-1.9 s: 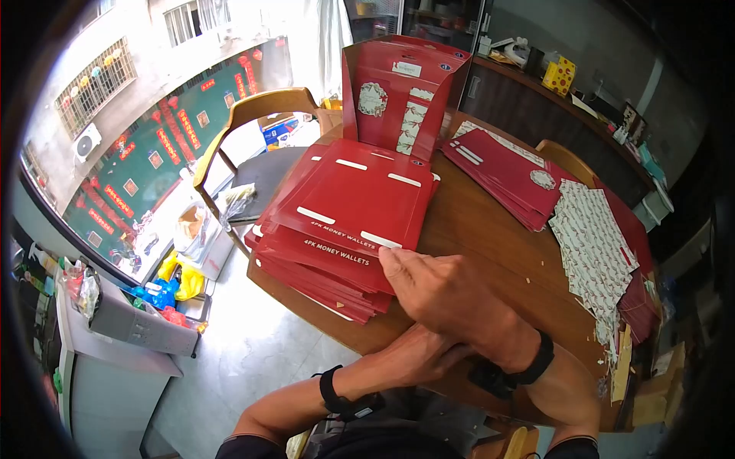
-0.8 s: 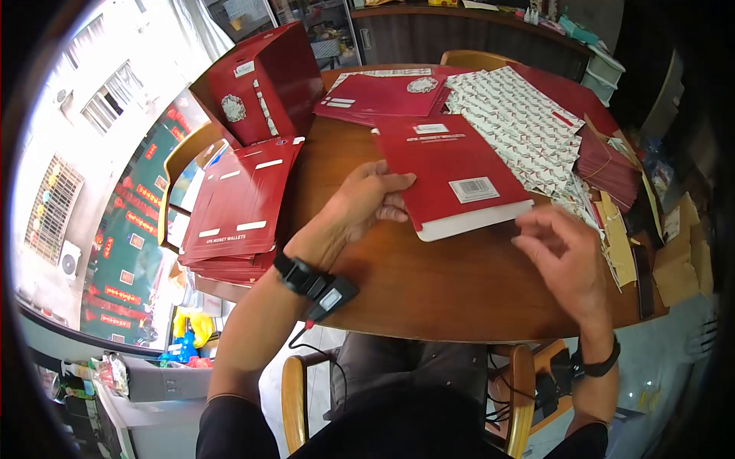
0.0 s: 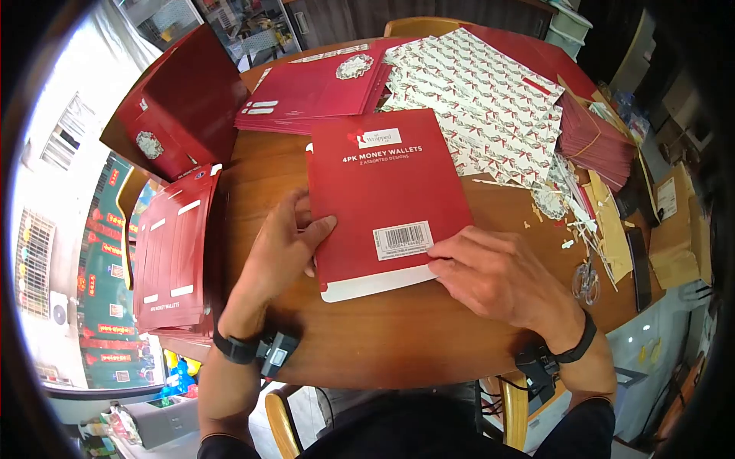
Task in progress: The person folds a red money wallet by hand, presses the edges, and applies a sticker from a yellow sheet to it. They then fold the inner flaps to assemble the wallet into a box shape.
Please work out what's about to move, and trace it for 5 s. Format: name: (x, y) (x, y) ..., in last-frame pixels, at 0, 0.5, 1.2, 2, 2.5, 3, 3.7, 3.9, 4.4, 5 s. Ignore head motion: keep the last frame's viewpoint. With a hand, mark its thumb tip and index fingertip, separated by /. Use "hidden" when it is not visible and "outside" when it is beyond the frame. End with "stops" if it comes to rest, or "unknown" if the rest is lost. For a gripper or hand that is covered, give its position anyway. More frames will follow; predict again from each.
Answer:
red money wallet carton with barcode: (386, 201) (403, 199) (391, 217) (393, 217) (393, 217) (392, 215) (393, 206) (392, 206) (398, 218) (399, 253)
left hand: (335, 220)/(319, 195) (388, 297)/(393, 274) (367, 301)/(373, 291) (342, 301)/(342, 288) (342, 300)/(339, 282) (370, 293)/(347, 279) (340, 285)/(328, 276) (337, 285)/(329, 275) (357, 309)/(371, 296) (355, 348)/(369, 332)
right hand: (450, 279)/(447, 268) (448, 284)/(456, 281) (448, 278)/(461, 277) (440, 288)/(460, 275) (424, 280)/(441, 268) (412, 288)/(439, 265) (439, 273)/(467, 254) (445, 271)/(471, 254) (466, 293)/(475, 284) (452, 347)/(452, 339)

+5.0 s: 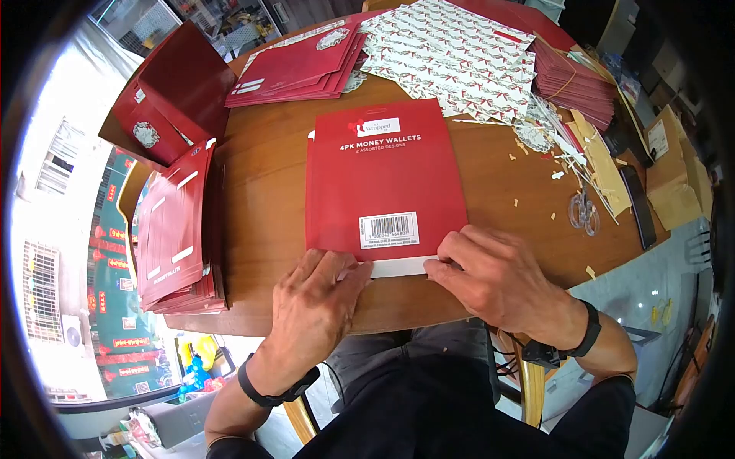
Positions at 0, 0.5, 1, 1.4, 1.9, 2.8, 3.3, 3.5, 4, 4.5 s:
left hand: (351, 289)/(364, 269) (353, 290)/(366, 271) (362, 271)/(363, 264) (368, 262)/(364, 256) (377, 263)/(363, 256) (376, 259)/(360, 257) (338, 267)/(341, 261) (327, 264)/(329, 257) stops
right hand: (450, 277)/(449, 269) (448, 282)/(457, 279) (448, 263)/(452, 265) (433, 250)/(445, 248) (413, 257)/(440, 244) (464, 251)/(475, 233) (408, 266)/(415, 246) (400, 265)/(416, 246) (393, 264)/(419, 246) (361, 265)/(385, 238)

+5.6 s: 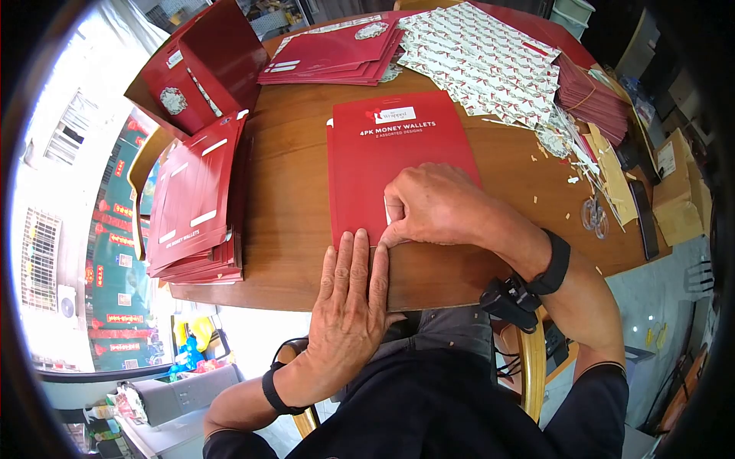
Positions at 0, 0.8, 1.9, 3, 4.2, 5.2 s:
red money wallet carton with barcode: (403, 168) (404, 167) (414, 171) (360, 203) (444, 224) (442, 185)
left hand: (396, 319)/(382, 244) (385, 310)/(387, 248) (373, 257)/(377, 251) (330, 268)/(235, 225) (373, 168)/(367, 129) (406, 117)/(377, 94)
right hand: (390, 241)/(407, 221) (432, 242)/(451, 216) (488, 247)/(489, 239) (383, 312)/(397, 308) (504, 221)/(487, 195) (449, 119)/(446, 88)

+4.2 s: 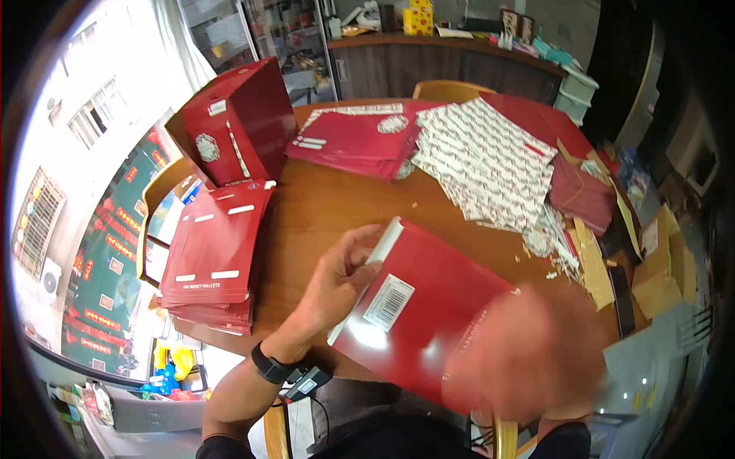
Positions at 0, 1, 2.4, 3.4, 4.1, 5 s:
red money wallet carton with barcode: (431, 316) (433, 285) (422, 296) (419, 289) (420, 285) (418, 296)
left hand: (379, 264)/(378, 229) (412, 227)/(392, 203) (396, 233)/(371, 220) (356, 233)/(352, 230) (354, 229)/(348, 231) (348, 242)/(341, 248)
right hand: (461, 335)/(451, 321) (446, 231)/(448, 202) (443, 237)/(443, 215) (450, 232)/(445, 212) stops

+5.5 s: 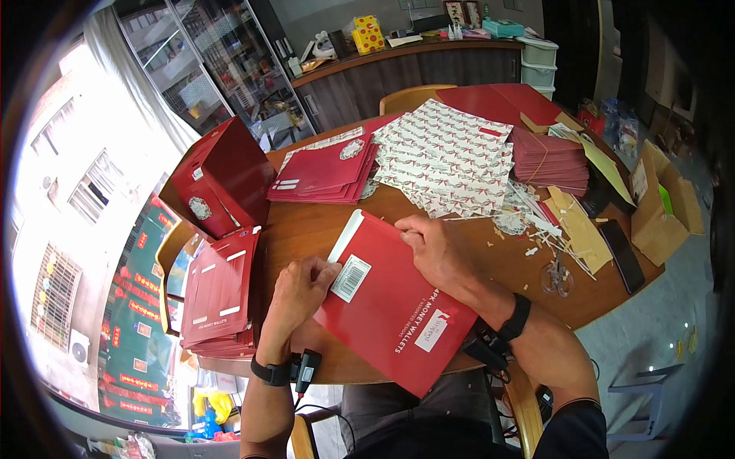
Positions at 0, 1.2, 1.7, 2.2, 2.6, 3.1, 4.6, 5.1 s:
red money wallet carton with barcode: (394, 302) (378, 345) (359, 414) (357, 419) (363, 422) (375, 424) (387, 427) (386, 422)
left hand: (338, 266)/(328, 277) (323, 308)/(333, 294) (323, 395)/(334, 381) (345, 401)/(357, 387) (353, 405)/(360, 392) (362, 410)/(371, 399) (363, 407)/(368, 401) (358, 403)/(364, 394)
right hand: (405, 234)/(401, 225) (368, 298)/(363, 276) (374, 384)/(354, 367) (361, 411)/(347, 378) (371, 422)/(358, 383) (377, 428)/(369, 389) (402, 442)/(411, 393) (413, 423)/(421, 387)

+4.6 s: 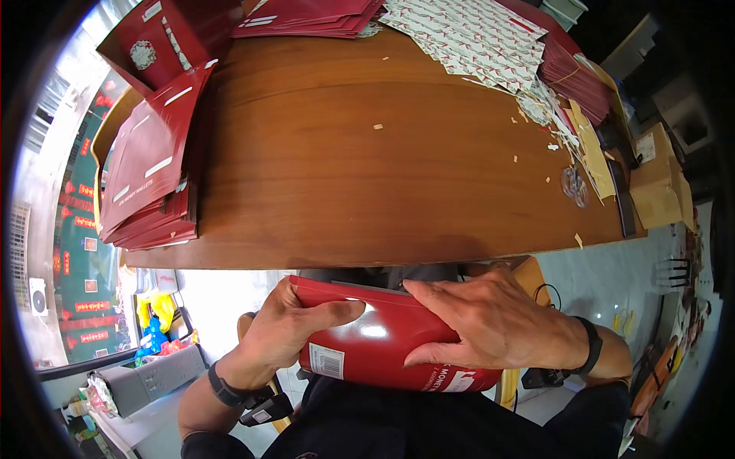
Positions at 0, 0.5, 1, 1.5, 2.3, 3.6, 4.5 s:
red money wallet carton with barcode: (390, 337) (391, 330) (389, 323) (395, 325) (409, 329) (423, 337) (434, 338)
left hand: (354, 308)/(359, 297) (348, 300)/(354, 286) (332, 288)/(334, 264) (329, 289)/(334, 268) (305, 325)/(289, 328) (431, 347)/(428, 270) (425, 348)/(432, 279)
right hand: (413, 360)/(422, 286) (432, 332)/(437, 278) (509, 297)/(494, 304) (500, 307)/(493, 304) (482, 309)/(452, 290) (466, 352)/(437, 320) (476, 321)/(456, 294)

